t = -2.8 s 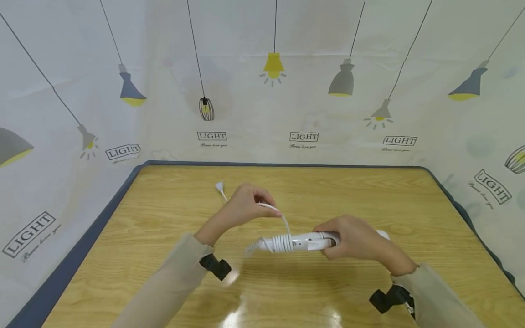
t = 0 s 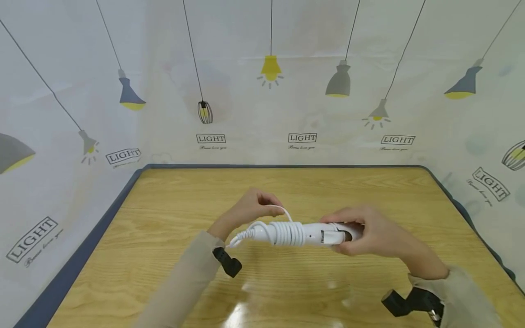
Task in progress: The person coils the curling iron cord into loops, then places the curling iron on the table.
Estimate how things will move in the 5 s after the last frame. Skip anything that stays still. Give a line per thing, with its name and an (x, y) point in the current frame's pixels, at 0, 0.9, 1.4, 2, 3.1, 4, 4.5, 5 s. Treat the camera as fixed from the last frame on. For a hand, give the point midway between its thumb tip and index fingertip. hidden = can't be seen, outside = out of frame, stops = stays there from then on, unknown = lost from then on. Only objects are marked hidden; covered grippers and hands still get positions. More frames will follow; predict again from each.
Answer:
white curling iron with cord: (318, 234) (312, 239) (313, 219) (323, 196) (327, 197) (318, 249) (316, 248) (319, 227)
left hand: (283, 209) (279, 207) (285, 210) (293, 208) (291, 206) (286, 211) (287, 212) (293, 213)
right hand: (324, 232) (313, 237) (315, 218) (324, 198) (327, 200) (319, 245) (318, 243) (319, 226)

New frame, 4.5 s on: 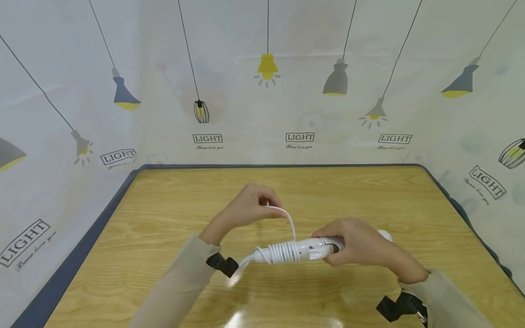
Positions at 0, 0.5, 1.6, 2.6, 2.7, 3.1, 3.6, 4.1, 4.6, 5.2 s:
white curling iron with cord: (314, 249) (317, 227) (327, 197) (321, 223) (320, 222) (319, 231) (309, 253) (306, 247) (308, 237) (312, 221)
left hand: (285, 212) (291, 213) (298, 211) (297, 224) (297, 223) (284, 220) (279, 230) (284, 226) (292, 224) (294, 216)
right hand: (317, 244) (317, 226) (329, 199) (320, 221) (319, 221) (319, 229) (309, 249) (307, 244) (307, 234) (310, 220)

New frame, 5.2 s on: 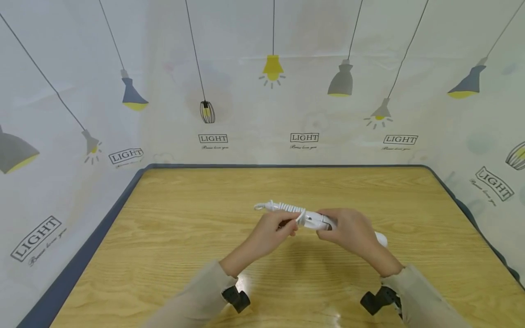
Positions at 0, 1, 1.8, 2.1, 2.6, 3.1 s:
white curling iron with cord: (317, 220) (317, 216) (310, 252) (307, 253) (300, 258) hidden
left hand: (299, 216) (303, 226) (290, 254) (283, 252) (279, 247) unknown
right hand: (314, 219) (316, 215) (306, 247) (302, 250) (299, 255) unknown

